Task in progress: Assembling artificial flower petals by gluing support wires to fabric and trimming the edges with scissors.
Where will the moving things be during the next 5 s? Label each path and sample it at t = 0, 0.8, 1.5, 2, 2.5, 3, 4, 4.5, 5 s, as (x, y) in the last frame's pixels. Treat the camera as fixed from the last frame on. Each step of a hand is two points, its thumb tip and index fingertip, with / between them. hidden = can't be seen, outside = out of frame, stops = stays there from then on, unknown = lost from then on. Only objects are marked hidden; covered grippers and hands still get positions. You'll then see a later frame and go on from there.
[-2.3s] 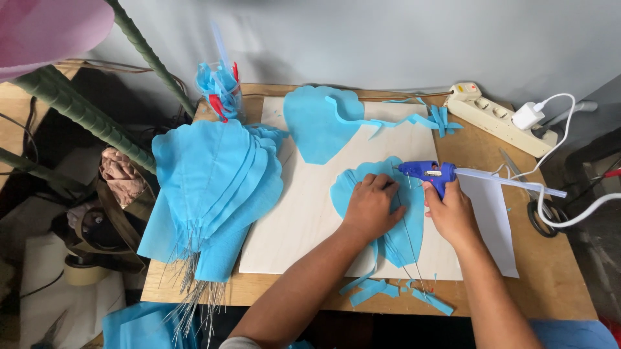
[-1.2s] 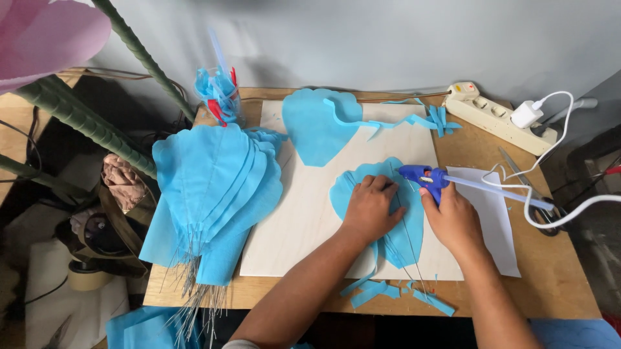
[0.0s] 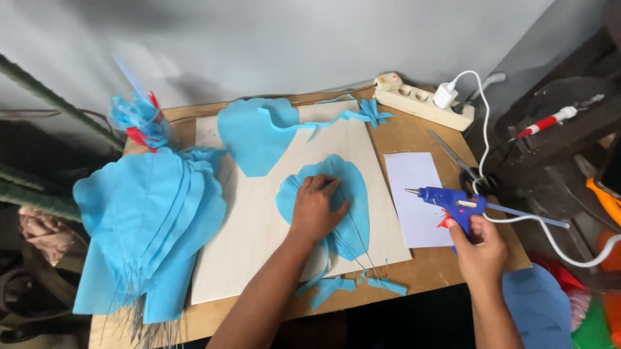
blue hot glue gun: (454, 205) (435, 224) (475, 215) (452, 200) stops
long blue fabric strip: (323, 269) (323, 269) (323, 269) (323, 269) (323, 269) (319, 272) (383, 216) (369, 237) (360, 215)
right hand: (451, 224)/(463, 219) (451, 235)/(458, 215) (482, 236)/(482, 228) (459, 217)/(469, 211) (317, 264)/(335, 253) (327, 242)/(335, 248) (381, 223)/(375, 205) (353, 204)/(350, 196) (338, 163)/(340, 159)

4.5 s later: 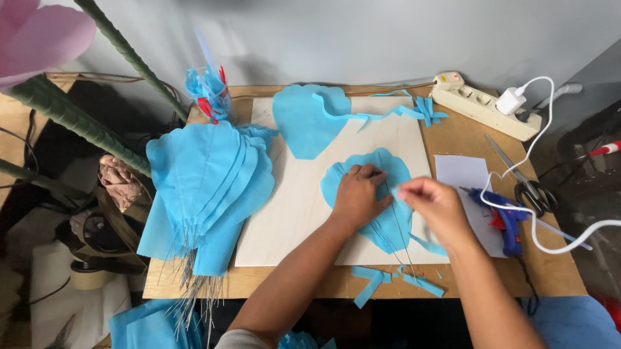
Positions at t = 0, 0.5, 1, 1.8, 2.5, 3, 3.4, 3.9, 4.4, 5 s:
long blue fabric strip: (413, 233) (402, 212) (401, 216) (402, 216) (402, 222) (402, 225) (400, 216) stops
right hand: (400, 198)/(398, 190) (385, 157)/(388, 154) (385, 162)/(388, 159) (386, 163)/(387, 159) (395, 172)/(381, 162) (391, 169)/(380, 158) (401, 168)/(382, 159) (401, 169)/(379, 159) (401, 174)/(384, 167) (407, 170)/(383, 162)

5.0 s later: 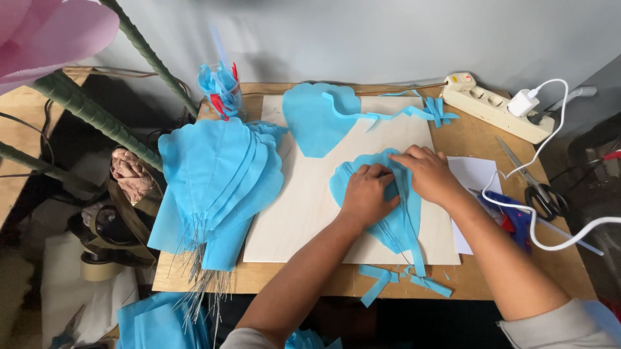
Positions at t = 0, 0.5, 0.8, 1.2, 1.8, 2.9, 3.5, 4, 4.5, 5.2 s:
long blue fabric strip: (408, 215) (407, 215) (408, 216) (413, 227) (408, 221) (406, 211) (406, 212) (407, 210) (391, 149) (386, 126)
left hand: (398, 198)/(393, 181) (398, 199)/(392, 181) (400, 200)/(393, 182) (401, 198)/(395, 181) (385, 184)/(389, 177) (397, 183)/(395, 163) (396, 182)/(395, 162) (397, 183)/(396, 163) (388, 178)/(388, 159) (388, 178)/(394, 159)
right hand: (417, 170)/(393, 161) (412, 176)/(393, 164) (426, 180)/(399, 159) (442, 261)/(430, 244) (418, 260)/(424, 249) (421, 253)/(428, 266) (424, 252)/(430, 267) (425, 251)/(432, 269) (403, 132)/(406, 143) (424, 225)/(416, 218)

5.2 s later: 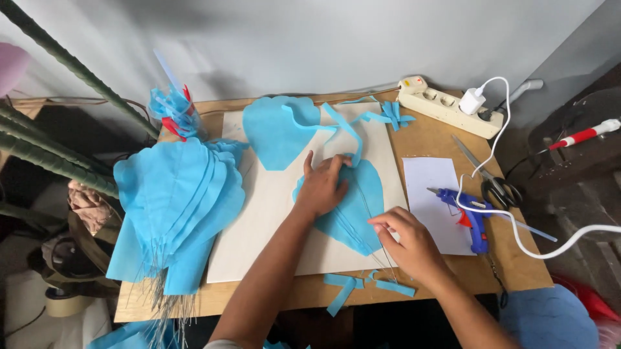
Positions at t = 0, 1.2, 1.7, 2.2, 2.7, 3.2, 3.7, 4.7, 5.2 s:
blue hot glue gun: (467, 209) (467, 209) (467, 209) (474, 206) (481, 223) (431, 235) (397, 191) (385, 188) (387, 190)
thin metal support wire: (372, 215) (369, 223) (377, 239) stops
left hand: (345, 183)/(349, 164) (358, 192)/(349, 157) (360, 188)/(351, 152) (373, 197)/(365, 159) (370, 206)/(361, 167) (359, 203)/(348, 164) stops
right hand: (377, 227)/(369, 221) (385, 266)/(379, 248) (476, 238)/(491, 229) (480, 232)/(491, 229) (496, 249)/(492, 241) (432, 258)/(419, 246) (392, 207)/(396, 198) (382, 198)/(398, 195) (383, 200)/(399, 197)

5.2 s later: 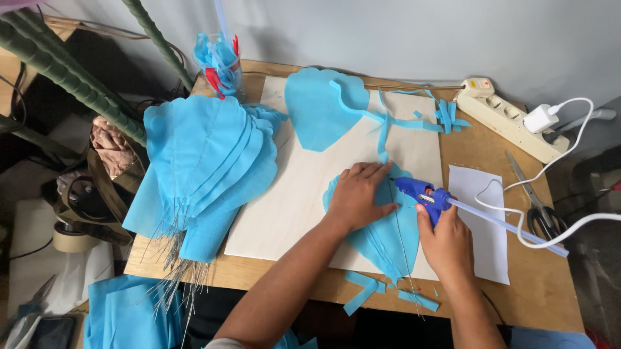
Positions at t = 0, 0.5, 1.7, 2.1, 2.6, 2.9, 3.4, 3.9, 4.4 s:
blue hot glue gun: (426, 196) (425, 202) (430, 211) (434, 211) (435, 214) (436, 217) (440, 221) (441, 223) (441, 226)
left hand: (393, 206)/(390, 163) (394, 207)/(390, 164) (397, 210)/(391, 162) (397, 212)/(390, 162) (399, 217)/(392, 162) (400, 219)/(392, 162) (400, 221)/(391, 162) stops
right hand: (421, 206)/(438, 206) (422, 212)/(439, 209) (424, 224)/(440, 221) (427, 225)/(442, 222) (428, 231)/(443, 228) (429, 232)/(444, 230) (433, 236)/(448, 232) (433, 240)/(448, 236) (434, 243)/(449, 240)

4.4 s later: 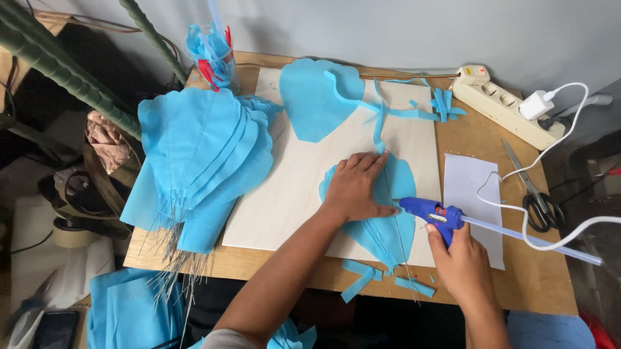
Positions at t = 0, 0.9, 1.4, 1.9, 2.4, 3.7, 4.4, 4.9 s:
blue hot glue gun: (436, 213) (476, 227) (509, 230) (512, 239) stops
long blue fabric strip: (379, 117) (379, 117) (379, 117) (379, 117) (390, 130) (405, 142) stops
short blue fabric strip: (418, 114) (418, 114) (418, 114) (418, 114) (418, 114) (395, 207) (396, 191) (384, 176)
right hand: (429, 230)/(444, 227) (461, 242)/(477, 234) (515, 245)/(519, 253) (407, 187)/(412, 184) (386, 166)/(391, 159) (407, 218)/(401, 209) (395, 209)/(399, 198) (377, 186)/(391, 186)

